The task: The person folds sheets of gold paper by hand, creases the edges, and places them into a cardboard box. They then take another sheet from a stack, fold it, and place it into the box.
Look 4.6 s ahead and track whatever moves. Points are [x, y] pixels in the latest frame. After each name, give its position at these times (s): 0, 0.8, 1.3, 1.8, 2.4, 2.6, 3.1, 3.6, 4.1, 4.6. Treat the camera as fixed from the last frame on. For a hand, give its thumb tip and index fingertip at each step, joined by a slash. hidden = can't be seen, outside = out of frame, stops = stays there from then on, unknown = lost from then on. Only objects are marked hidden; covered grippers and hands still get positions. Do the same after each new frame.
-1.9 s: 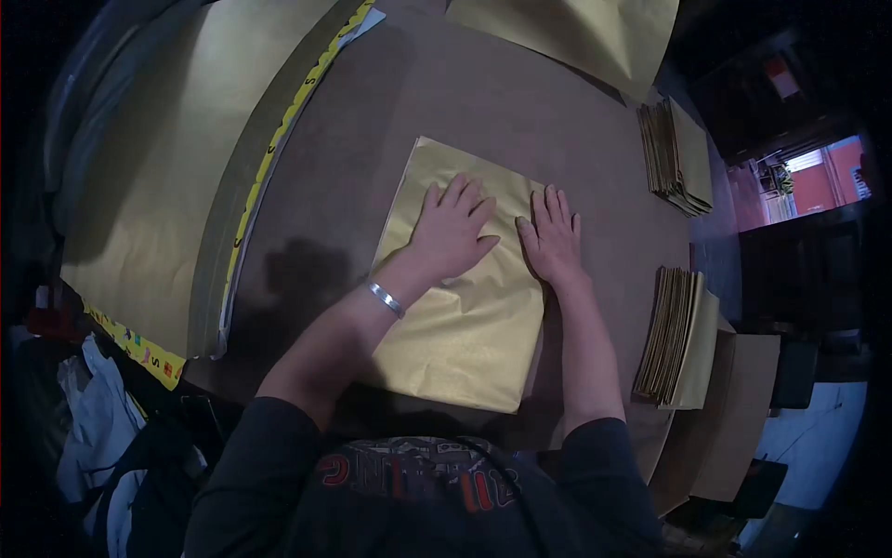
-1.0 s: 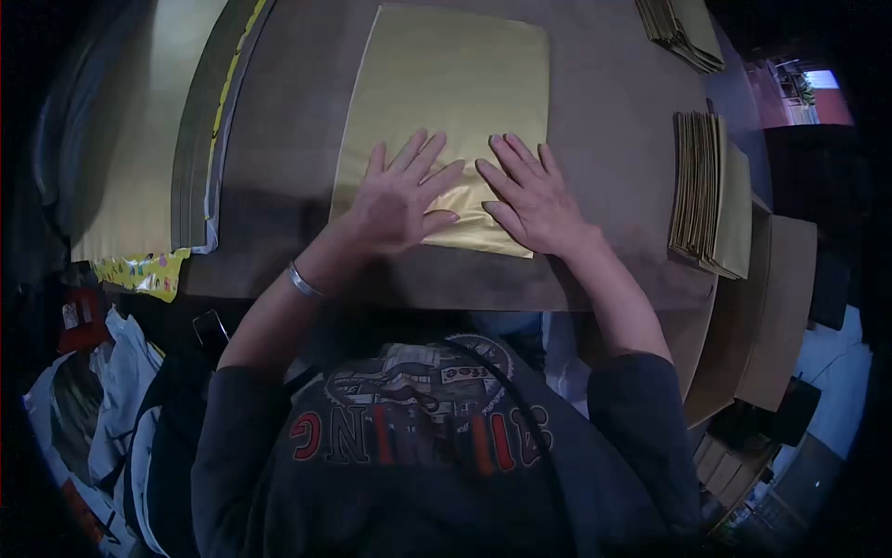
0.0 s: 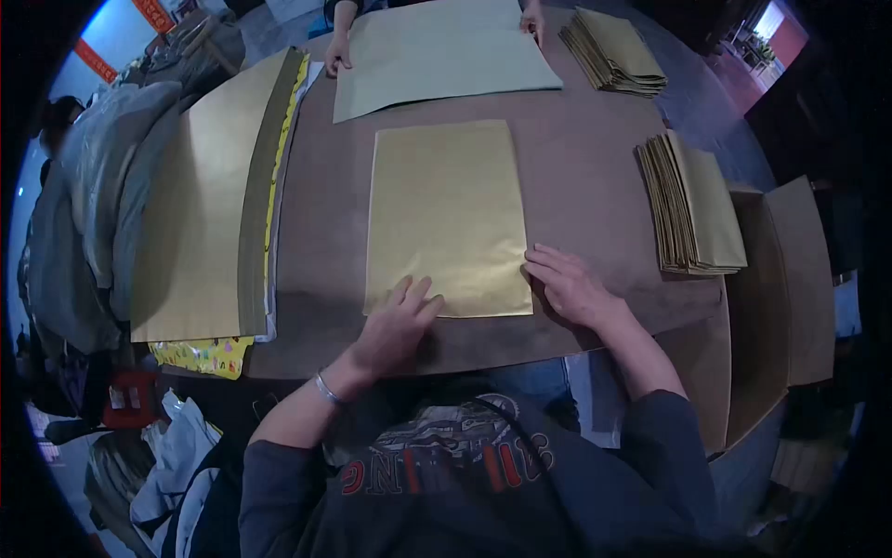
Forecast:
folded gold paper sheet: [446, 219] [448, 227] [454, 270] [438, 269] [445, 263] [443, 289] [455, 326] [440, 302] [433, 274] [439, 279]
left hand: [422, 320]/[434, 296] [419, 324]/[433, 306] [369, 362]/[379, 351] [332, 254]/[348, 265] [357, 245]/[355, 244] [347, 341]/[361, 289] [396, 389]/[412, 359] [395, 372]/[398, 358] [366, 320]/[342, 283] [403, 252]/[395, 221]
right hand: [547, 283]/[529, 266] [524, 270]/[506, 235] [531, 313]/[516, 294] [530, 268]/[534, 272] [521, 292]/[536, 286] [525, 313]/[525, 301] [533, 326]/[528, 313] [534, 317]/[541, 308] [521, 292]/[536, 291] [526, 299]/[534, 295]

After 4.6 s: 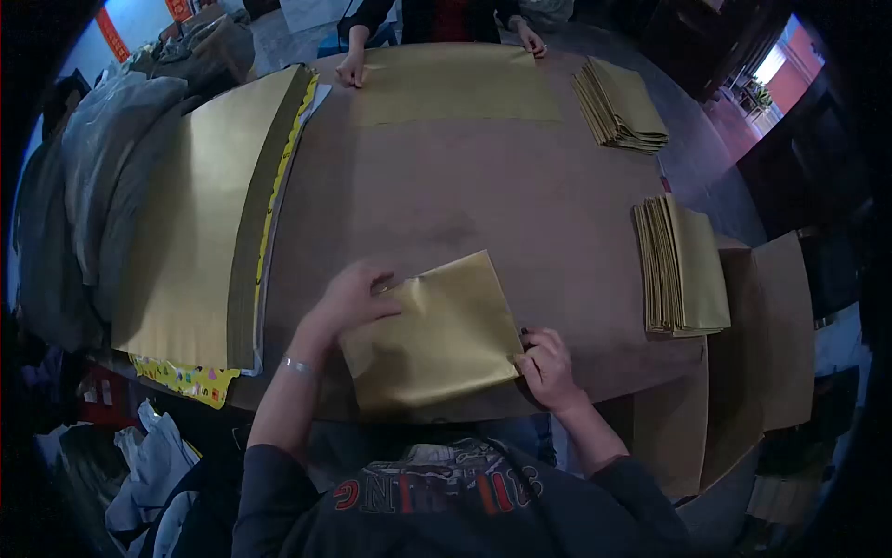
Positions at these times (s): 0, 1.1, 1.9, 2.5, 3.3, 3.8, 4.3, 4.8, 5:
folded gold paper sheet: [432, 335] [441, 331] [430, 332] [430, 334] [419, 347] [398, 345] [459, 334] [435, 291] [425, 328]
left hand: [399, 306]/[392, 271] [426, 429]/[432, 415] [431, 455]/[442, 432] [412, 448]/[413, 424] [355, 450]/[353, 438] [391, 423]/[407, 422] [339, 306]/[329, 269] [270, 294]/[243, 252] [268, 306]/[222, 262]
right hand: [516, 359]/[524, 355] [536, 330]/[520, 317] [478, 285]/[495, 241] [359, 355]/[347, 314] [483, 394]/[478, 361] [404, 451]/[385, 393] [646, 352]/[635, 314] [660, 281]/[660, 257] [675, 285]/[672, 257]

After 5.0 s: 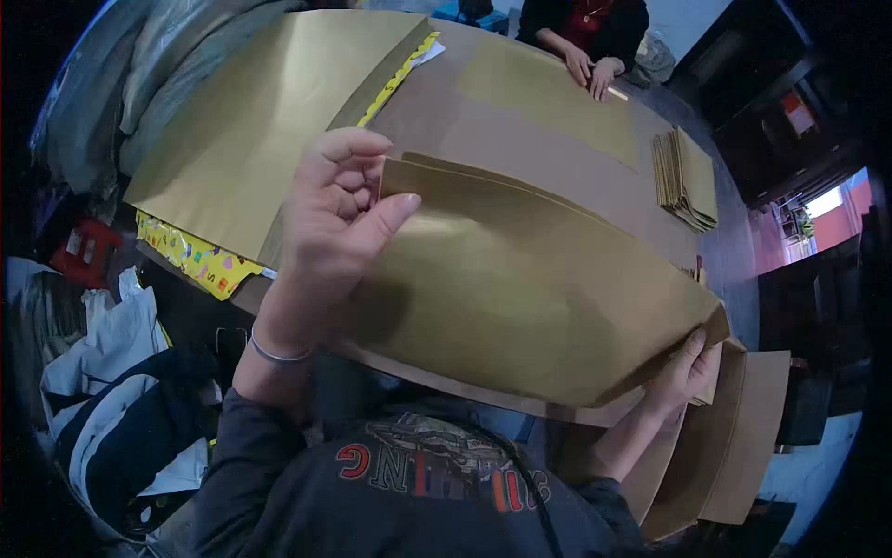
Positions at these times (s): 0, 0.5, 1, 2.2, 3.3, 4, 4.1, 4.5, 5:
folded gold paper sheet: [527, 286] [547, 298] [548, 305] [536, 232] [505, 255] [497, 256] [497, 256] [496, 254] [497, 249]
left hand: [407, 199]/[382, 134] [404, 215]/[412, 195] [396, 239]/[404, 226] [412, 128]/[424, 119] [400, 307]/[411, 303] [401, 316]/[396, 302] [403, 317]/[397, 301] [407, 306]/[405, 292] [411, 186]/[413, 179]
right hand: [703, 335]/[706, 313] [692, 334]/[697, 313] [692, 340]/[692, 322] [694, 262]/[695, 254] [470, 315]/[470, 290] [454, 311]/[451, 297] [456, 306]/[454, 294] [472, 295]/[468, 285] [512, 288]/[507, 285]

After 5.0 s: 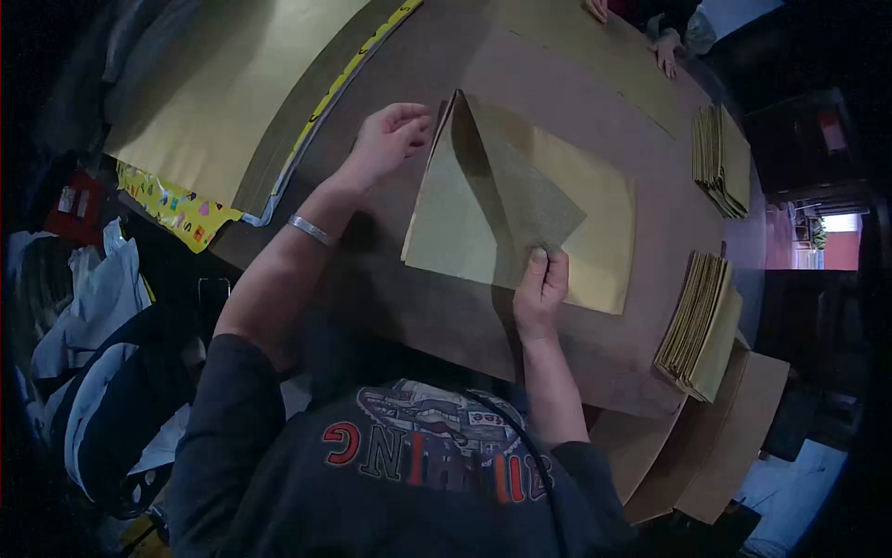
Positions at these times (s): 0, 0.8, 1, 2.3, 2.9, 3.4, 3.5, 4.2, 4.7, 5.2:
left hand: [424, 118]/[427, 110] [459, 108]/[459, 121] [455, 104]/[455, 115] [452, 120]/[450, 124] [445, 122]/[438, 131] [455, 115]/[449, 119] [452, 116]/[443, 123] [445, 131]/[443, 122] [449, 137]/[437, 147] [450, 135]/[440, 136]
right hand: [536, 252]/[530, 246] [496, 257]/[492, 238] [478, 260]/[472, 246] [462, 261]/[458, 243] [462, 263]/[458, 250] [459, 264]/[458, 253] [457, 262]/[458, 253] [461, 274]/[456, 259] [467, 269]/[464, 255] [454, 272]/[464, 251]

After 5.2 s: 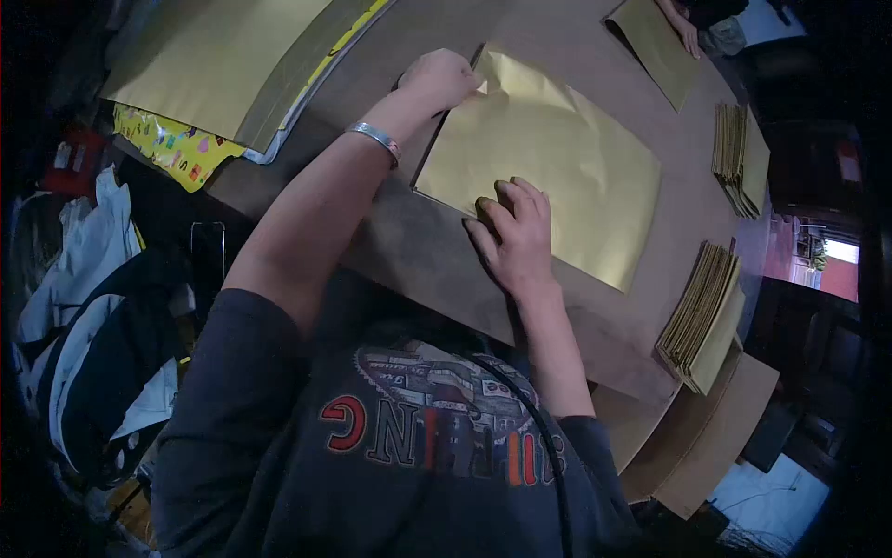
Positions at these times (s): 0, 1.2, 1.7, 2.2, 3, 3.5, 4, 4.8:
folded gold paper sheet: [541, 165] [549, 165] [551, 165] [551, 166] [562, 177] [565, 176] [559, 168] [554, 169]
left hand: [478, 84]/[467, 85] [486, 81]/[473, 80] [487, 82]/[470, 84] [493, 75]/[480, 76] [495, 74]/[479, 73] [496, 74]/[481, 70] [501, 70]/[489, 63] [496, 76]/[485, 73]
right hand: [472, 227]/[484, 205] [477, 222]/[490, 195] [484, 218]/[499, 195] [486, 218]/[500, 196] [648, 259]/[641, 266] [636, 249]/[633, 261] stops

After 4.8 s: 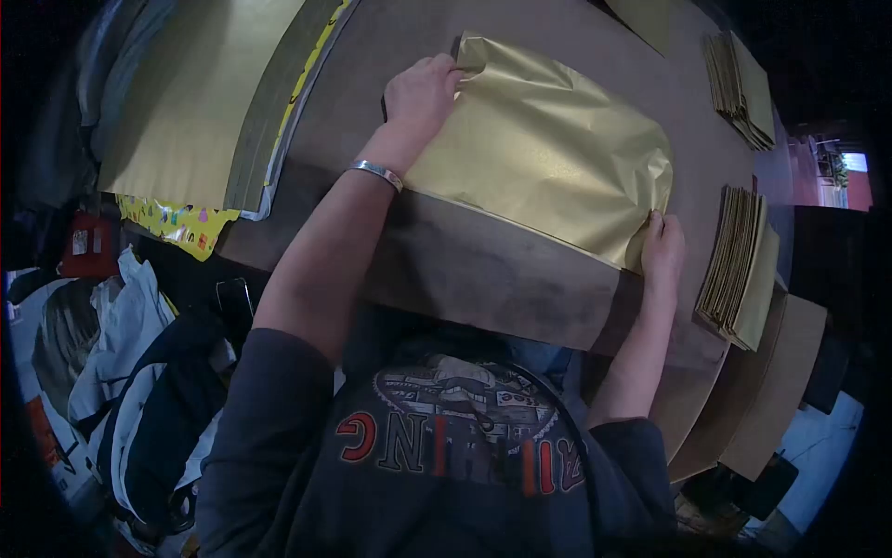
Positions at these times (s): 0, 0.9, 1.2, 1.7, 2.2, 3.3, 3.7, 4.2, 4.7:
folded gold paper sheet: [544, 151] [560, 163] [561, 164] [559, 160] [544, 150] [536, 144] [542, 138] stops
left hand: [456, 73]/[446, 73] [455, 72]/[441, 70] [455, 72]/[441, 69] [454, 73]/[441, 72] [459, 77]/[445, 75] [451, 78]/[441, 64] [502, 133]/[507, 115] [503, 103]/[505, 65] [506, 107]/[507, 89]
right hand: [657, 211]/[657, 223] [648, 222]/[657, 229] [648, 222]/[657, 231] [650, 225]/[658, 219] [528, 170]/[522, 152] [465, 209]/[460, 158] stops

